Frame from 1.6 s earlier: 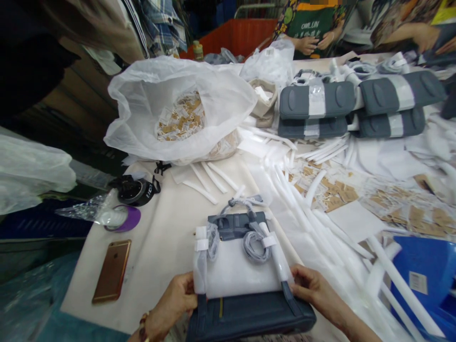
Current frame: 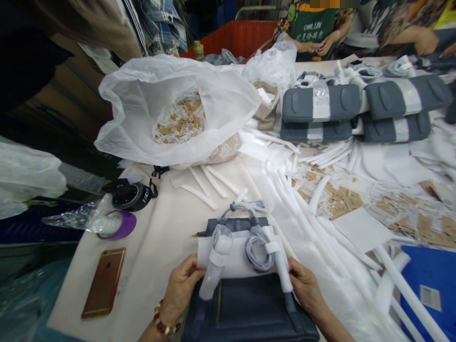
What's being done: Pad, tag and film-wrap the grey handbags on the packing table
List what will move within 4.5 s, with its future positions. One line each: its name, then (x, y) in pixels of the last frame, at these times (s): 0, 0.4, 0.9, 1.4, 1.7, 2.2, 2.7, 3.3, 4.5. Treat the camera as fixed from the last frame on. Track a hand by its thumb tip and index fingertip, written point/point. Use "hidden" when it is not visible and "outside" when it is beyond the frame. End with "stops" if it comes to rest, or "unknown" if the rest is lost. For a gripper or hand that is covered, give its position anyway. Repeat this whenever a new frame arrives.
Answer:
grey handbag with wrapped straps: (246, 281) (245, 281) (244, 281) (244, 281) (246, 283) (244, 283) (243, 286) (243, 287) (246, 293)
white foam padding sheet: (239, 256) (237, 257) (238, 259) (241, 266) (241, 272) (240, 273) (239, 276) (239, 275) (238, 261)
left hand: (207, 271)/(208, 269) (212, 264)/(215, 263) (204, 283)/(213, 270) (204, 293)/(214, 286) (199, 296)/(211, 297) (196, 305)/(200, 313) (200, 309)/(210, 322) (202, 308)/(210, 317) (210, 299)/(206, 285)
right hand: (281, 273)/(284, 278) (279, 270)/(280, 275) (279, 285)/(281, 290) (283, 292)/(286, 303) (291, 301)/(282, 294) (293, 303)/(299, 316) (302, 314)/(302, 326) (296, 309)/(302, 330) (279, 302)/(283, 301)

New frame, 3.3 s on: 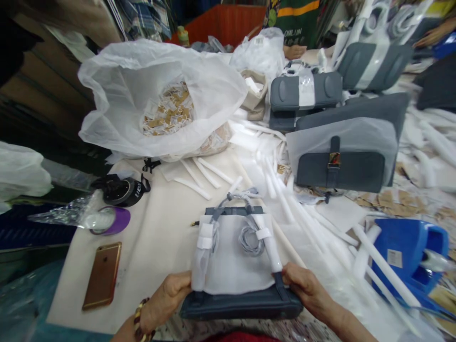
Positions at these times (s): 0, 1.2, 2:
grey handbag with wrapped straps: (238, 264) (241, 271) (242, 278)
white foam padding sheet: (234, 255) (233, 244) (231, 245)
left hand: (201, 285)/(209, 292) (208, 279)/(204, 268) (210, 274)/(197, 260)
right hand: (285, 276)/(290, 294) (271, 275)/(275, 275) (268, 272)/(275, 269)

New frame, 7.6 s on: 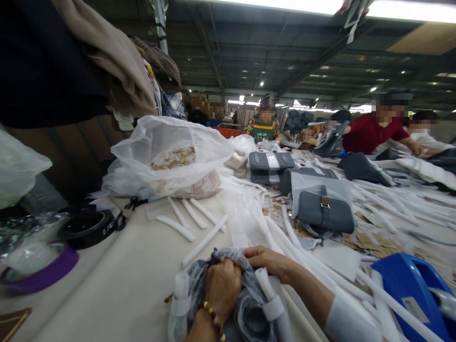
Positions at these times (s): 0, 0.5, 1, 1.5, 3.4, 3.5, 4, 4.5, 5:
grey handbag with wrapped straps: (239, 314) (240, 304) (236, 299) (234, 308) outside outside outside outside outside
white foam padding sheet: hidden hidden hidden hidden outside outside outside (223, 341) (225, 337)
translucent film strip: (237, 228) (236, 240) (235, 246) (225, 238) (215, 269) (215, 261) outside outside outside
left hand: (230, 263)/(233, 270) (230, 272)/(236, 278) (230, 269)/(236, 273) (228, 262)/(229, 239) (195, 262)/(195, 234) (184, 258)/(192, 231) (214, 254)/(217, 241) (223, 312)/(232, 290) outside
right hand: (240, 265)/(238, 268) (235, 262)/(244, 258) (234, 266)/(232, 266) (240, 264)/(237, 263) (216, 290)/(224, 289) (215, 284)/(220, 293) outside outside outside

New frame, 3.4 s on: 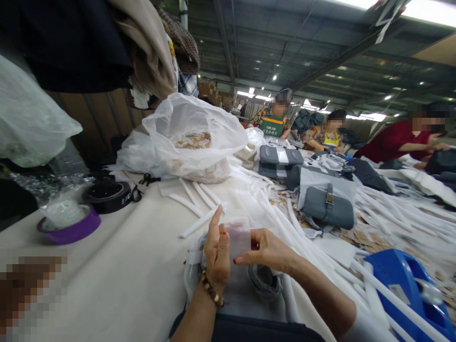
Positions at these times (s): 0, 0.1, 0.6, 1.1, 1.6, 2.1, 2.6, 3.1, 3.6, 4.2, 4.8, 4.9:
grey handbag with wrapped straps: (244, 314) (245, 314) (248, 320) outside outside outside outside outside outside outside outside outside
white foam padding sheet: (242, 299) (242, 298) (242, 296) (242, 294) (243, 292) (242, 298) (242, 300) (240, 291) (242, 293) (237, 291) (233, 290) (233, 291)
translucent film strip: (238, 237) (237, 231) (237, 311) (246, 323) outside outside outside outside outside outside outside outside
left hand: (221, 229)/(216, 209) (211, 225)/(212, 207) (231, 229)/(233, 218) (241, 273)/(248, 258) outside/(247, 339) outside outside outside outside unknown
right hand: (235, 256)/(241, 256) (234, 251)/(237, 259) (235, 323)/(234, 321) outside/(237, 337) outside outside outside outside unknown

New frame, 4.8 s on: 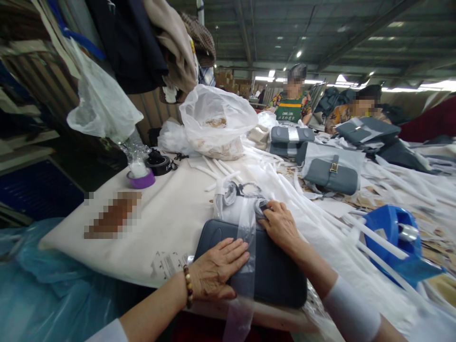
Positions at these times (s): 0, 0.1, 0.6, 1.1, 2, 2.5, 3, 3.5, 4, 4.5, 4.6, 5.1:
translucent film strip: (244, 266) (244, 264) (244, 269) (243, 271) (244, 275) (244, 278) (244, 279) (245, 283) (245, 287) (245, 292) (243, 293) (246, 288)
left hand: (235, 301)/(249, 257) (235, 300)/(250, 257) (235, 298)/(249, 258) (232, 293)/(250, 256) (232, 292)/(251, 265) (235, 277)/(252, 254) (241, 281)/(253, 245) (242, 294)/(252, 245) (243, 291)/(251, 246) (243, 290)/(253, 246) stops
right hand: (261, 216)/(262, 219) (264, 214)/(266, 219) (264, 274)/(248, 259) (254, 291)/(244, 287) (251, 293)/(245, 295) (252, 298)/(245, 301) (263, 330)/(244, 319) outside outside outside outside outside

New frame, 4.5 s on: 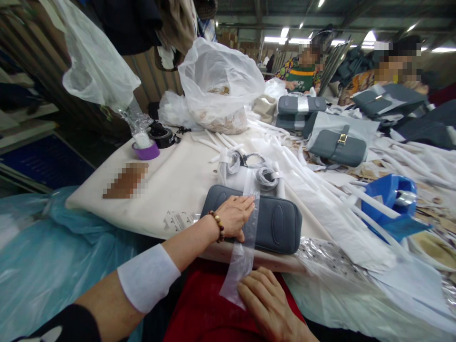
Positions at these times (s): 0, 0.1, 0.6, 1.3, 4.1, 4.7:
translucent film strip: (246, 239) (244, 240) (247, 235) (250, 212) stops
left hand: (244, 240)/(254, 207) (244, 239)/(253, 206) (243, 238)/(254, 207) (233, 223)/(255, 194) (251, 236)/(256, 219) (253, 237)/(256, 220)
right hand: (251, 299)/(236, 289) (250, 301)/(235, 291) (253, 279)/(239, 281) (254, 203)/(254, 215) (294, 257)/(296, 268) (254, 202)/(255, 203)

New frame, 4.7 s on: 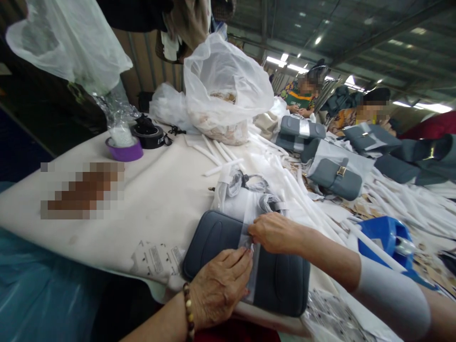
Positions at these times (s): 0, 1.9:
right hand: (255, 238)/(256, 239) (450, 280)/(441, 288)

